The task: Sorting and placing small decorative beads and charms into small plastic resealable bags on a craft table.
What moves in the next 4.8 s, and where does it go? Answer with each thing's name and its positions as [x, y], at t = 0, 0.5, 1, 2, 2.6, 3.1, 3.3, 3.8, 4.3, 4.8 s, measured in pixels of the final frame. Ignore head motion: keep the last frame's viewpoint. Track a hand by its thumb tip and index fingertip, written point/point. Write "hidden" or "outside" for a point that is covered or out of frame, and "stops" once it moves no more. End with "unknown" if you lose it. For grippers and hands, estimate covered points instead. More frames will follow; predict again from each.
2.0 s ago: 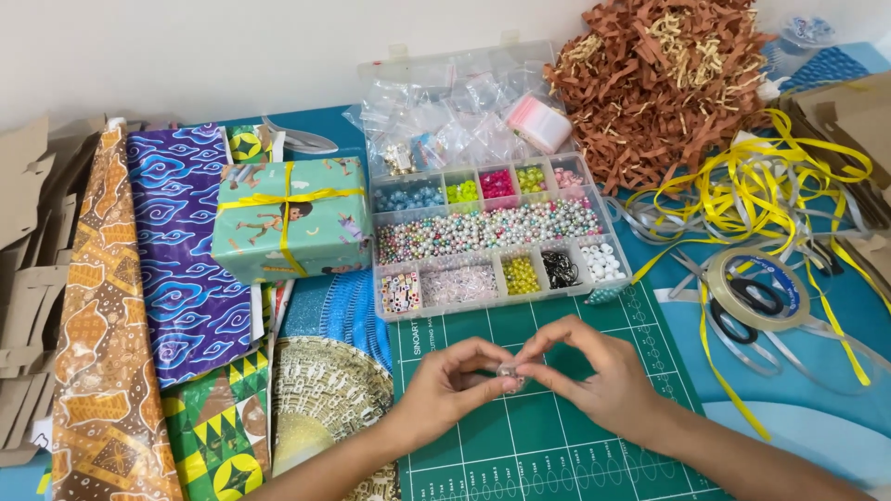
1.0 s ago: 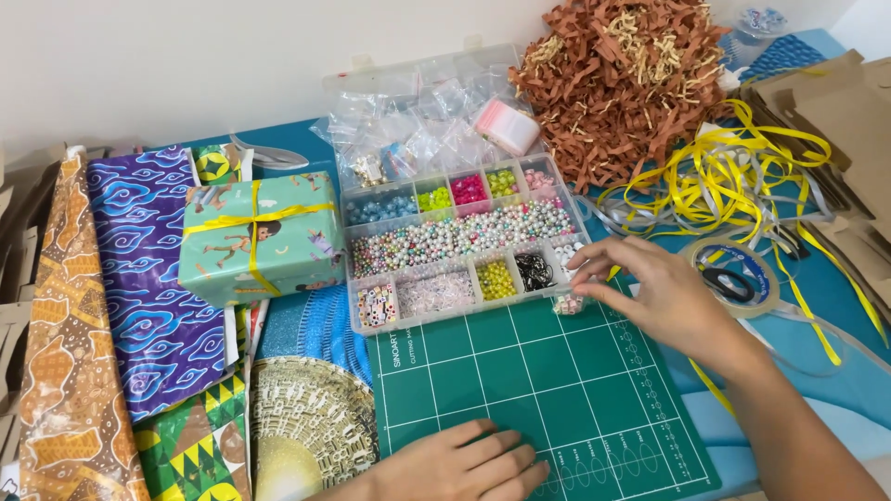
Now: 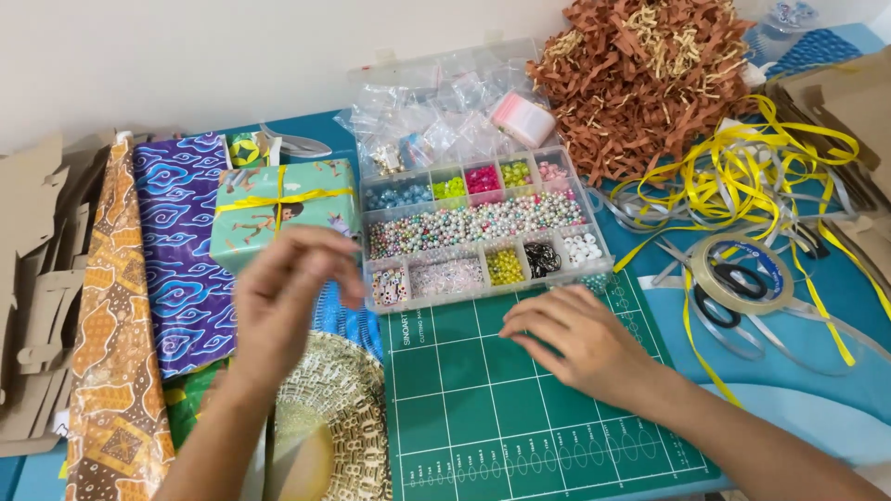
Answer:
small clear resealable bag: hidden hidden hidden hidden [507, 321] [516, 341] [517, 348] [531, 362] [532, 367] [532, 357]
left hand: [322, 258]/[356, 244] [199, 261]/[160, 304] [190, 232]/[113, 282] [440, 130]/[463, 107] [510, 328]/[501, 304] [533, 350]/[521, 324] [537, 357]/[526, 352] [537, 353]/[543, 347] [524, 346]/[555, 359] [521, 347]/[553, 339]
right hand: [514, 337]/[506, 333] [507, 368]/[494, 363] [489, 402]/[476, 401] [504, 398]/[493, 405] [546, 342]/[546, 322] [538, 346]/[538, 328] [537, 357]/[535, 341] [535, 348]/[536, 338] [537, 355]/[536, 346] [544, 344]/[543, 332]

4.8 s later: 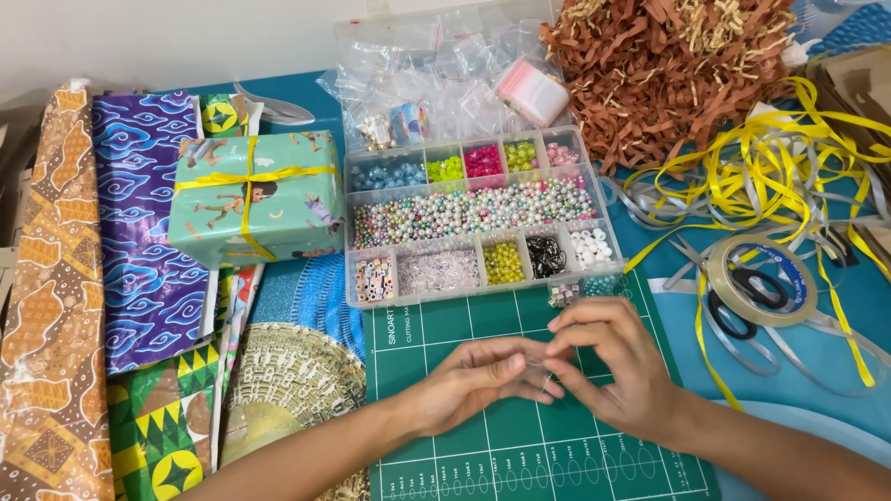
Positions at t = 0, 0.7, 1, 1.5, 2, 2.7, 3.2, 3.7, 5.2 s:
small clear resealable bag: [537, 376] [526, 377] [522, 388] [525, 386] [526, 385] [528, 390] [531, 379] [529, 379] [502, 334]
left hand: [526, 364]/[560, 354] [527, 371]/[555, 353] [528, 372]/[559, 357] [531, 372]/[559, 352] [529, 373]/[557, 350] [528, 371]/[564, 359] [526, 362]/[566, 356] [526, 361]/[564, 355] [493, 316]/[536, 307]
right hand: [551, 362]/[551, 348] [544, 376]/[537, 367] [543, 381]/[537, 370] [538, 385]/[538, 369] [536, 381]/[541, 369] [482, 193]/[465, 199] [465, 202]/[449, 217] [480, 224]/[456, 232] [467, 212]/[454, 203]

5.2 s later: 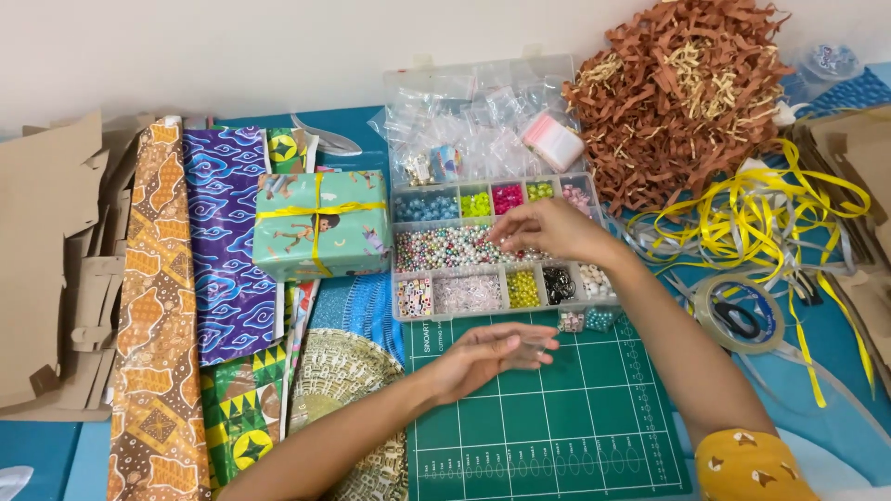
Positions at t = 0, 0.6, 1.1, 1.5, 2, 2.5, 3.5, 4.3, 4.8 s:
small clear resealable bag: [526, 351] [527, 341] [532, 334] [532, 339] stops
right hand: [500, 248]/[489, 239] [536, 300]/[529, 279] [544, 326]/[538, 308] [544, 330]/[540, 313] [543, 330]/[539, 315] [546, 329]/[539, 316] [549, 326]/[536, 323] [542, 333]/[536, 313] [543, 328]/[536, 302]

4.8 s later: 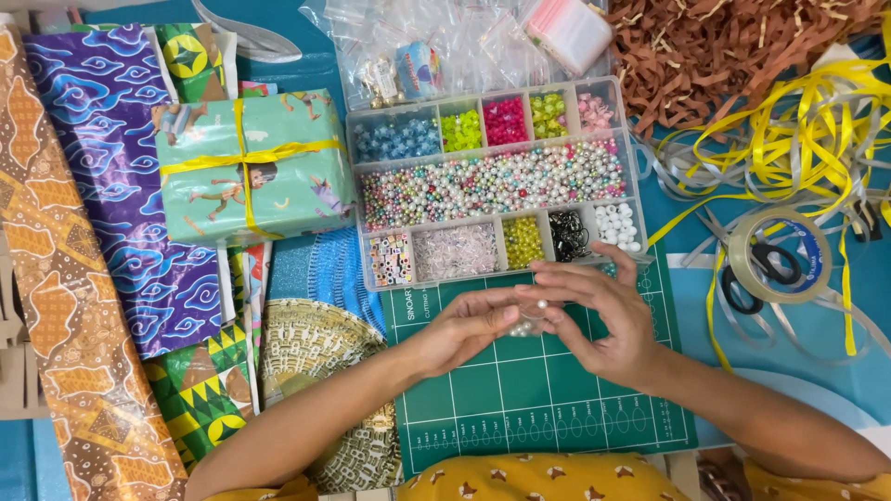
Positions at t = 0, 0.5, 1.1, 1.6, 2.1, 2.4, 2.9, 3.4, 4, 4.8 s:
right hand: [546, 312]/[538, 282] [572, 206]/[545, 198] [544, 197]/[519, 190] [522, 189]/[515, 185] [562, 295]/[549, 283] [558, 303]/[541, 297] [555, 312]/[546, 298] [552, 316]/[543, 301] [548, 312]/[535, 287] [587, 196]/[542, 179]

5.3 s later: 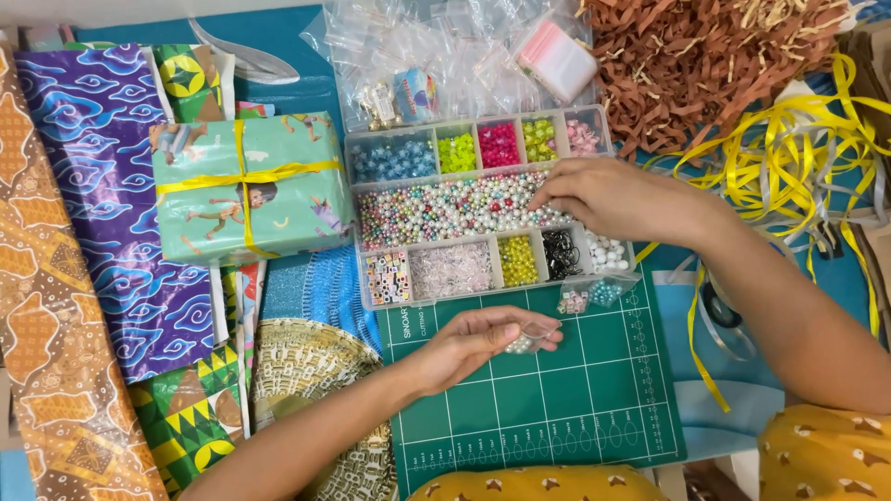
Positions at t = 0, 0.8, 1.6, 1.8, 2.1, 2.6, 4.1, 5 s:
left hand: [518, 325]/[556, 320] [517, 327]/[553, 320] [525, 330]/[546, 312] [525, 329]/[546, 311] [522, 329]/[542, 313] [521, 327]/[542, 314] [508, 323]/[536, 321] [519, 323]/[555, 318]
right hand: [555, 204]/[540, 208] [546, 250]/[539, 236] [545, 325]/[535, 310] [544, 326]/[533, 309] [540, 332]/[527, 320] [541, 335]/[522, 326] [523, 339]/[524, 328] [540, 206]/[520, 210]

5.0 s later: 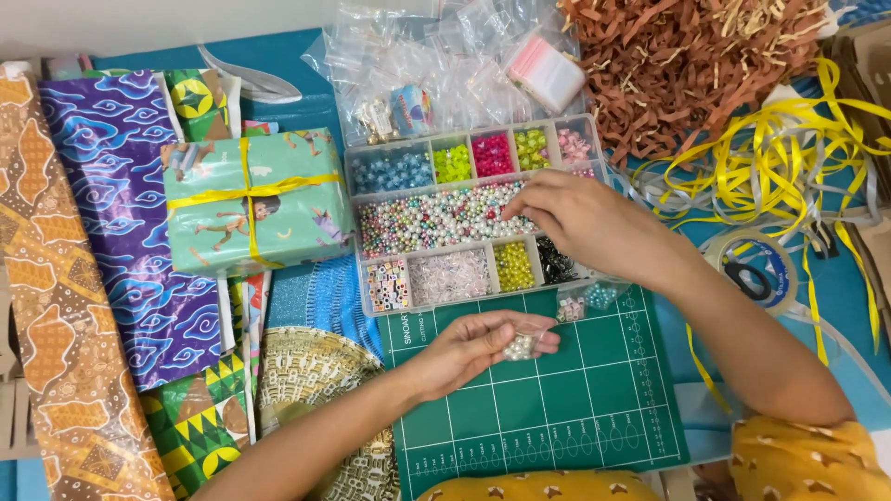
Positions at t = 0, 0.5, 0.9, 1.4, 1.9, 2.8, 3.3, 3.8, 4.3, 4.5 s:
small clear resealable bag: [521, 344] [520, 342] [520, 343] [519, 343] [517, 341] [520, 341] [518, 341] [520, 340] [517, 338] [528, 327]
right hand: [531, 211]/[513, 215] [492, 213]/[494, 226] [498, 239]/[492, 234] [511, 243]/[502, 230] [523, 255]/[517, 242] [541, 326]/[532, 319] [533, 330]/[517, 321] [532, 332]/[511, 327] [525, 340]/[513, 321] [540, 336]/[538, 325]

